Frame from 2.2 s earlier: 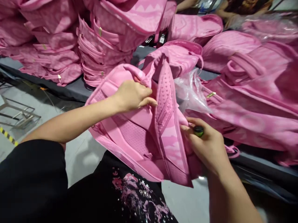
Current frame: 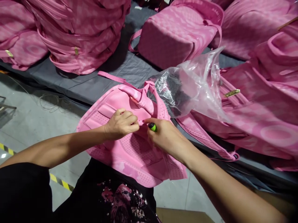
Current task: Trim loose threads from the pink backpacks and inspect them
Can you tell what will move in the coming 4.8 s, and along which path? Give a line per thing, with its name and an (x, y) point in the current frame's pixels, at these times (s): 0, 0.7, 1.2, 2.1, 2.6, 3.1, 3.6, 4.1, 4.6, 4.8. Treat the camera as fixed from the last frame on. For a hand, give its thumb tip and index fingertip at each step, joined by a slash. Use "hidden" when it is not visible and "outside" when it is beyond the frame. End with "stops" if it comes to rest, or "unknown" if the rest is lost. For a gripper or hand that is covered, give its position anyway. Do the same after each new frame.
pink backpack: (130, 136) (124, 133) (126, 132) (127, 134) (123, 129) (124, 128) (126, 129) (127, 140) stops
green pen-shaped thread trimmer: (152, 126) (144, 119) (148, 126) (175, 125) (160, 120) (158, 119) (166, 122) (134, 132) (137, 139) (138, 129)
left hand: (135, 123)/(135, 125) (130, 122)/(130, 124) (137, 121)/(140, 116) (138, 126)/(136, 121) (137, 124)/(136, 121) (137, 123)/(136, 120) (132, 123)/(128, 118) (109, 118)/(106, 115) (126, 115)/(138, 90) (129, 117)/(140, 92)
right hand: (149, 131)/(140, 125) (138, 128)/(135, 124) (147, 128)/(142, 117) (156, 121)/(159, 120) (146, 115)/(148, 118) (146, 115)/(148, 118) (149, 116)/(151, 118) (127, 127)/(124, 119) (129, 136)/(126, 127) (131, 128)/(130, 120)

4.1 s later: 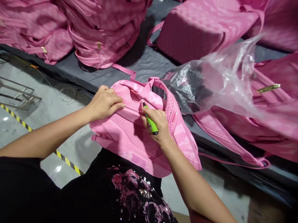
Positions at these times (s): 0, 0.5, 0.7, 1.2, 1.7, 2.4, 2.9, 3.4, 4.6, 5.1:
green pen-shaped thread trimmer: (150, 121) (154, 127) (154, 119) (155, 115) (153, 116) (151, 113) (146, 113) (149, 113) (139, 113) (132, 108)
left hand: (127, 106)/(123, 104) (142, 107)/(157, 82) (144, 109)/(159, 84) (144, 105)/(156, 82) (145, 105)/(155, 82) (148, 102)/(155, 82) (145, 101)/(154, 82) (144, 102)/(154, 83) (123, 100)/(139, 76) (124, 99)/(140, 76)
right hand: (143, 117)/(141, 109) (146, 125)/(143, 116) (147, 118)/(146, 111) (147, 114)/(142, 111) (148, 116)/(144, 113) (144, 112)/(139, 110) (142, 112)/(139, 109) (142, 111)/(139, 109) (132, 112)/(128, 107) (128, 107)/(125, 102)

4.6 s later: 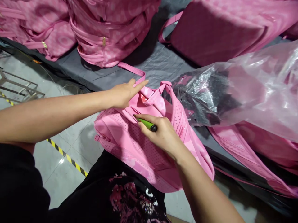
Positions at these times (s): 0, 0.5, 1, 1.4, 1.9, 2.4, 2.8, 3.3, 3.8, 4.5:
pink backpack: (151, 138) (151, 138) (152, 140) (143, 137) (142, 137) (140, 135) (140, 136) (147, 148) (147, 148) (145, 145)
green pen-shaped thread trimmer: (147, 124) (138, 117) (141, 117) outside (264, 86) outside outside outside (205, 155) (138, 111)
small black tag: hidden hidden hidden hidden hidden hidden hidden (229, 129) (170, 131) hidden
left hand: (128, 106)/(149, 79) (129, 105)/(150, 79) (128, 104)/(148, 81) (128, 100)/(148, 80) (128, 99)/(147, 81) (128, 98)/(147, 79) (127, 101)/(146, 80) (211, 126)/(204, 122) (156, 125)/(163, 128) (124, 116)/(118, 99)
right hand: (139, 122)/(134, 116) (135, 117)/(131, 109) (133, 115)/(130, 108) (260, 106)/(241, 100) (249, 97)/(242, 94) (265, 94)/(256, 91) (290, 97)/outside (275, 139)/(263, 134) (192, 138)/(181, 138) (142, 114)/(140, 116)

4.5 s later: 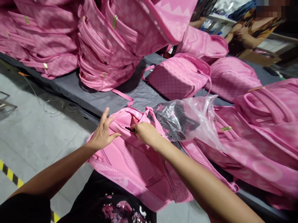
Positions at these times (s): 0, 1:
pink backpack: (137, 160) (133, 156)
green pen-shaped thread trimmer: (131, 129) (124, 118)
right hand: (135, 132)/(132, 133) (118, 120)/(119, 121)

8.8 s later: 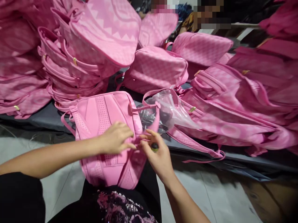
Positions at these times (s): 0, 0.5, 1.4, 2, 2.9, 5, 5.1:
pink backpack: (109, 138) (105, 136) (107, 129) (107, 128) (100, 135) hidden (144, 154)
green pen-shaped thread trimmer: (154, 146) (135, 144) (145, 135) (142, 131) (139, 130) (134, 148) (133, 151)
left hand: (136, 147)/(132, 139) (124, 147)/(122, 147) (125, 129)/(122, 130) (126, 126)/(124, 130) (125, 126)/(124, 128) unknown
right hand: (141, 140)/(144, 130) (127, 141)/(123, 137) (135, 129)/(135, 130) (132, 126)/(133, 129) (131, 125)/(131, 129) (126, 142)/(125, 133) (126, 144)/(125, 134)

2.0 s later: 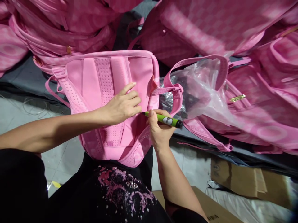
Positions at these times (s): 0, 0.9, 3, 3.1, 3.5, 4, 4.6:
pink backpack: (112, 107) (101, 114) hidden (162, 150) (155, 156) (143, 143) (143, 135)
green pen-shaped thread trimmer: (163, 119) (157, 116) (147, 140) (146, 143) (201, 143) (176, 131) (170, 127)
right hand: (150, 110)/(149, 113) (147, 107)/(145, 112) (139, 133)/(139, 120) (139, 135)/(139, 122) (183, 133)/(188, 115) (161, 126)/(155, 123) (158, 126)/(154, 119)

